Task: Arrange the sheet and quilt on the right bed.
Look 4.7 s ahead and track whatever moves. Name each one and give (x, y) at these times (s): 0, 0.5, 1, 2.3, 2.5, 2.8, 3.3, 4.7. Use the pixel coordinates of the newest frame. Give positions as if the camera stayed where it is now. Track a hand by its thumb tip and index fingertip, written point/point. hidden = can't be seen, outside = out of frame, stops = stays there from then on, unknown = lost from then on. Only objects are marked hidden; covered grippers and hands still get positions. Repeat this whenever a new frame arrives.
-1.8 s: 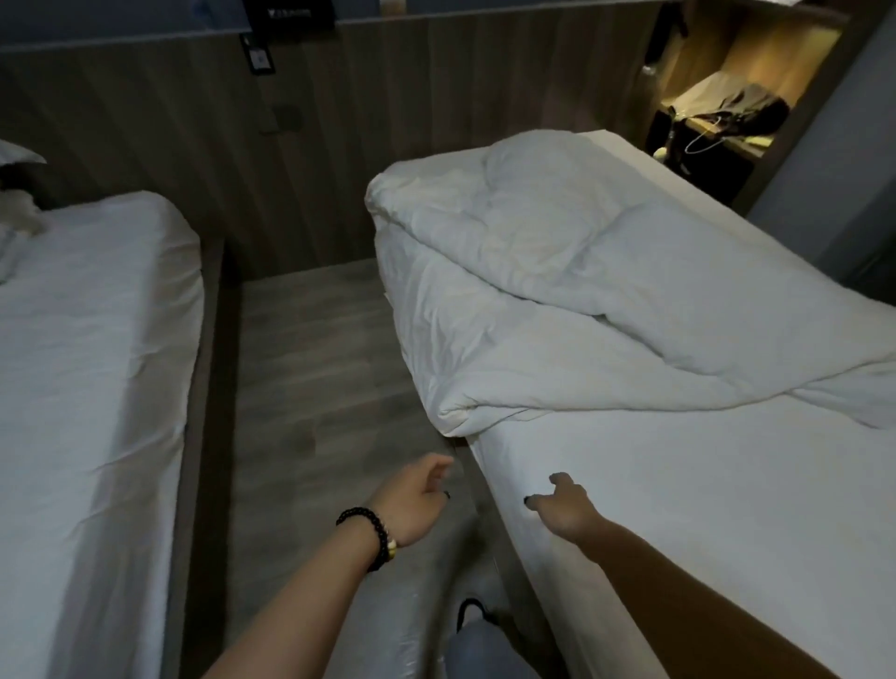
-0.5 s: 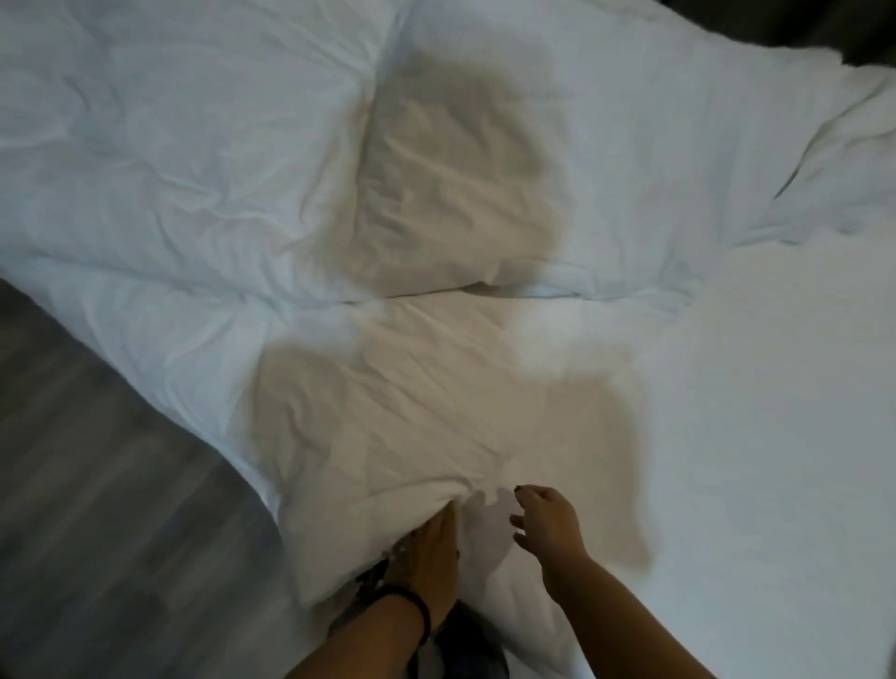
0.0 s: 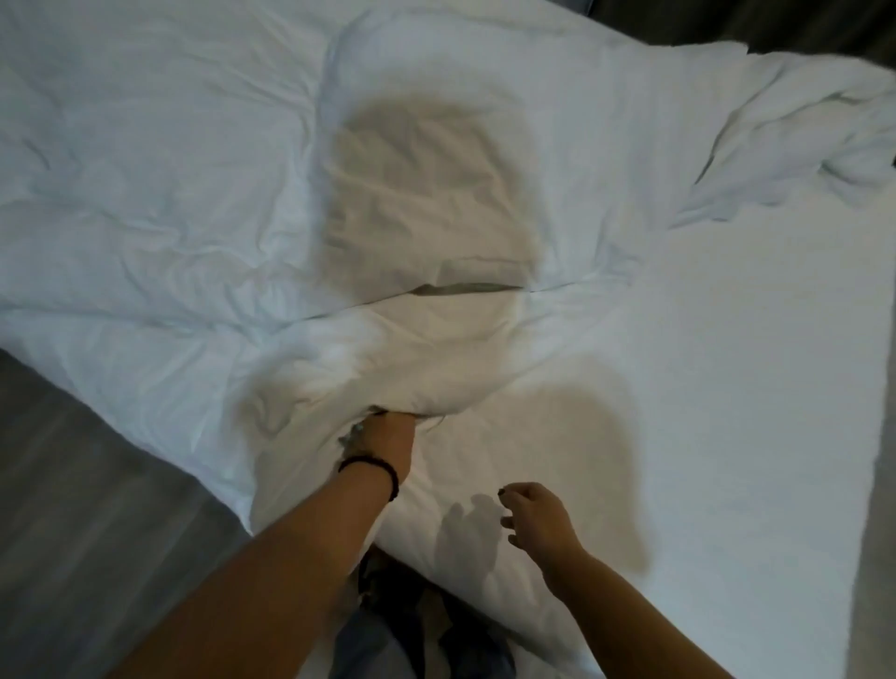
white quilt: (378, 224) hidden hidden hidden hidden hidden hidden (367, 293)
left hand: (401, 425)/(402, 409) (111, 288)/(218, 299) unknown
right hand: (502, 495)/(497, 496) (494, 311)/(442, 351) (536, 354)/(541, 309) outside outside outside unknown

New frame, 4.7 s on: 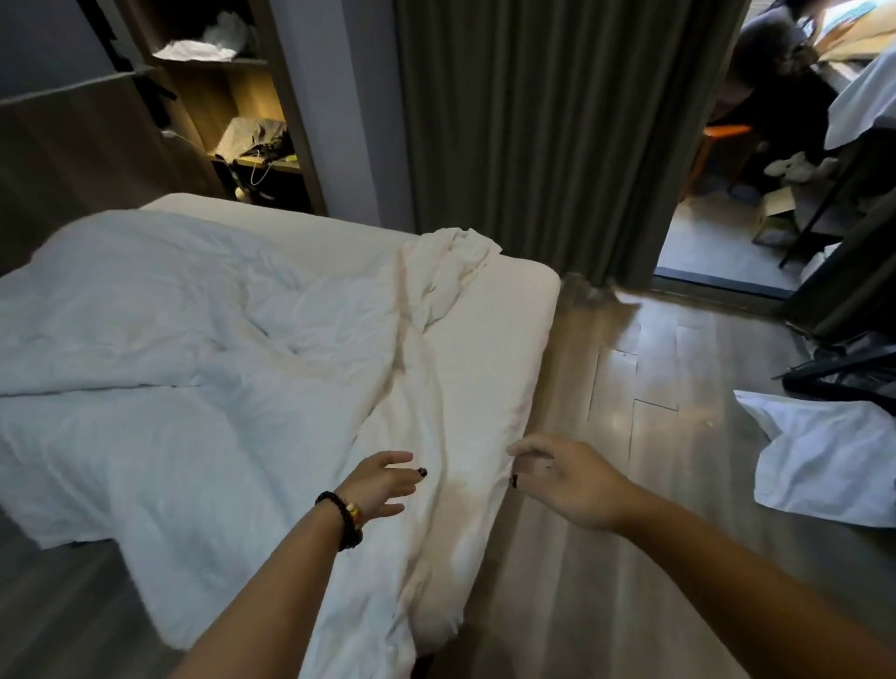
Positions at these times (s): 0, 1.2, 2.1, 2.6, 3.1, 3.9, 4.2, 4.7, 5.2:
white quilt: (210, 385) (210, 385) (210, 385) (352, 235) (400, 156) (543, 113) (571, 116) (216, 538) (216, 538)
left hand: (421, 474)/(415, 458) (532, 234)/(526, 232) (473, 232)/(442, 225) (431, 244)/(425, 248) (475, 178)/(476, 182) (611, 174)/(617, 159) (637, 177)/(632, 172) (582, 167)/(571, 175) (517, 137)/(505, 147)
right hand: (508, 473)/(502, 448) (608, 221)/(603, 221) (517, 208)/(508, 206) (489, 224)/(480, 224) (472, 191)/(458, 195) (611, 145)/(606, 151) (631, 146)/(624, 149) (576, 151)/(564, 159) (509, 127)/(490, 130)

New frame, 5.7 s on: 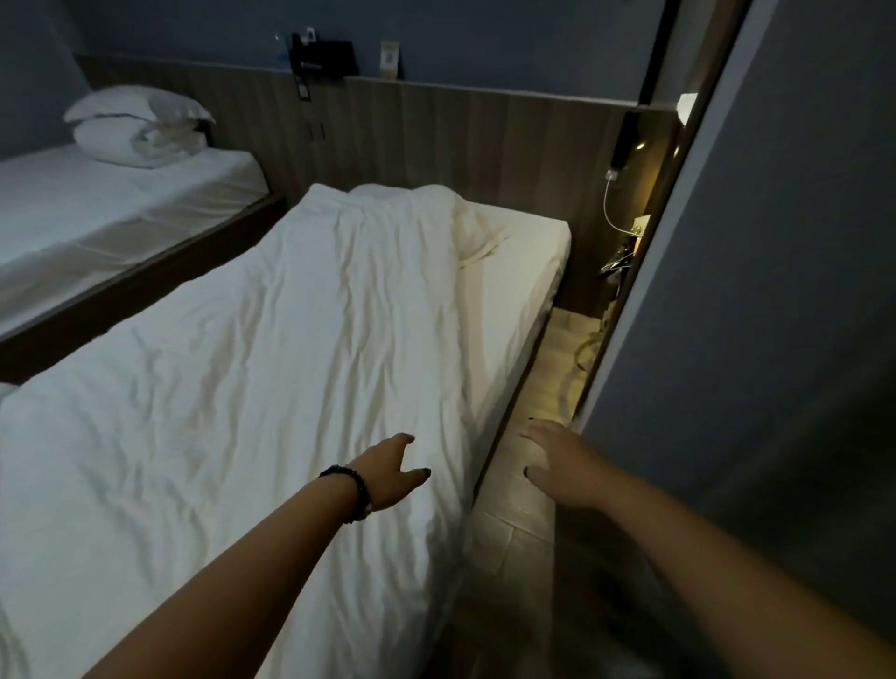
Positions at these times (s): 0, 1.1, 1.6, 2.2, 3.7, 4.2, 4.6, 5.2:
white quilt: (273, 392) (273, 392) (273, 392) (273, 392) (426, 196) (437, 178) (488, 144) (471, 166)
left hand: (429, 465)/(409, 429) (522, 258)/(489, 237) (492, 218)/(468, 206) (473, 211)/(451, 202) (509, 197)/(475, 200) (494, 187)/(490, 189) (544, 157)/(543, 161) (540, 176)/(529, 179)
right hand: (526, 464)/(515, 421) (550, 284)/(550, 281) (521, 216)/(525, 206) (512, 200)/(514, 199) (496, 165)/(499, 173) (506, 140)/(508, 141) (545, 113)/(547, 107) (543, 137)/(546, 136)

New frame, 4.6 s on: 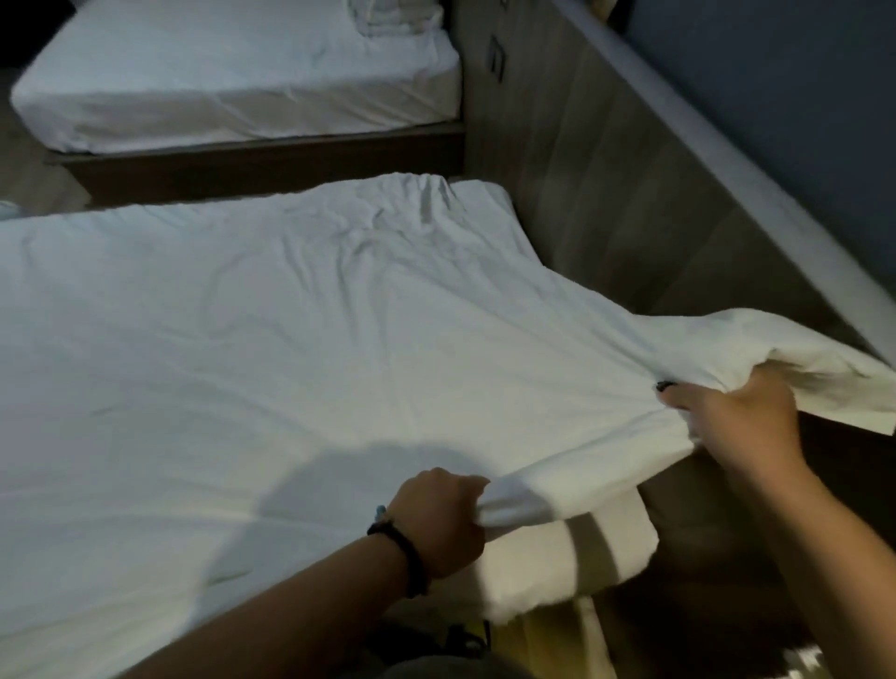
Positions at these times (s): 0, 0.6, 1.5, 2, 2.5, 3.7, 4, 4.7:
white quilt: (252, 378) (239, 377) (208, 308) (286, 309) (324, 307) (270, 347) (287, 344) (298, 381)
left hand: (477, 505)/(485, 502) (423, 533)/(430, 495) (324, 347)/(316, 305) (405, 420)/(390, 363) (391, 393)/(385, 380) (395, 464)/(393, 462) (418, 459)/(419, 461) (418, 539)/(407, 488)
right hand: (657, 382)/(681, 372) (599, 431)/(613, 433) (443, 307)/(464, 302) (500, 326)/(510, 352) (509, 328)/(518, 330) (582, 396)/(584, 399) (639, 373)/(635, 356) (598, 505)/(627, 518)

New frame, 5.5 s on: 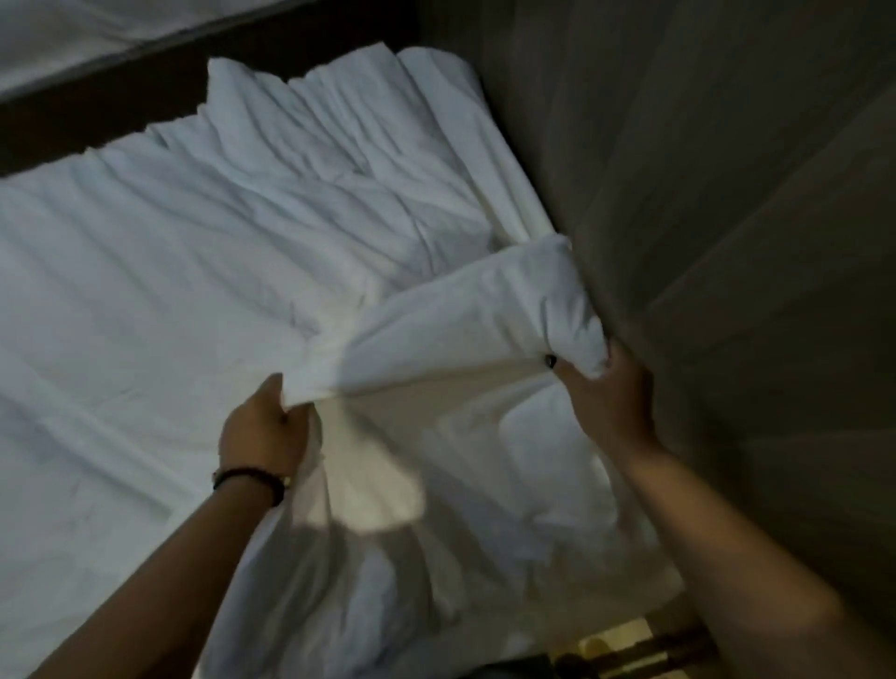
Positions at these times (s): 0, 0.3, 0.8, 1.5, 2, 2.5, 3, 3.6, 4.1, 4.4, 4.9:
white quilt: (224, 350) (218, 349) (162, 409) (162, 409) (162, 409) outside outside outside outside outside outside
left hand: (301, 399)/(291, 386) (369, 397)/(329, 360) (302, 482)/(248, 425) outside outside outside outside outside outside outside outside
right hand: (546, 356)/(577, 337) (527, 394)/(563, 337) (452, 488)/(468, 420) (22, 678)/(59, 564) outside outside outside outside outside outside outside

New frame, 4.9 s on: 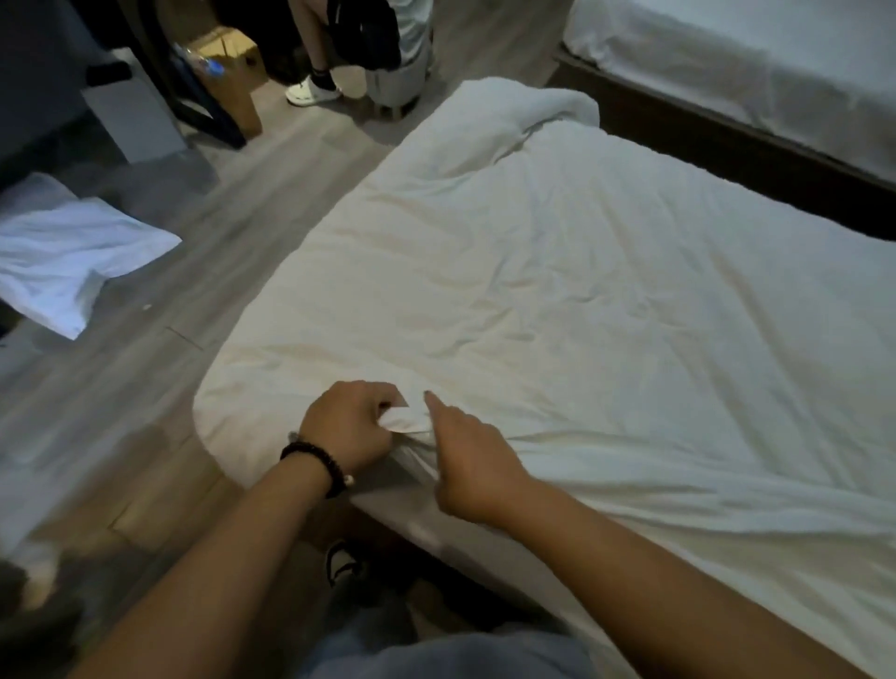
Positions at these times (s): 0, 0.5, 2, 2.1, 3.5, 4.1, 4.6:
white quilt: (616, 329) (496, 279) (375, 205) (377, 222) (271, 80) outside outside
left hand: (388, 424)/(406, 424) (330, 439)/(348, 390) (172, 228)/(175, 227) (186, 235)/(206, 233) outside/(112, 121) (164, 81)/(184, 97) outside
right hand: (436, 474)/(427, 387) (415, 393)/(394, 391) (302, 308)/(352, 294) (266, 309)/(330, 303) (137, 250)/(107, 237) (116, 149)/(153, 174) (139, 104)/(153, 116)

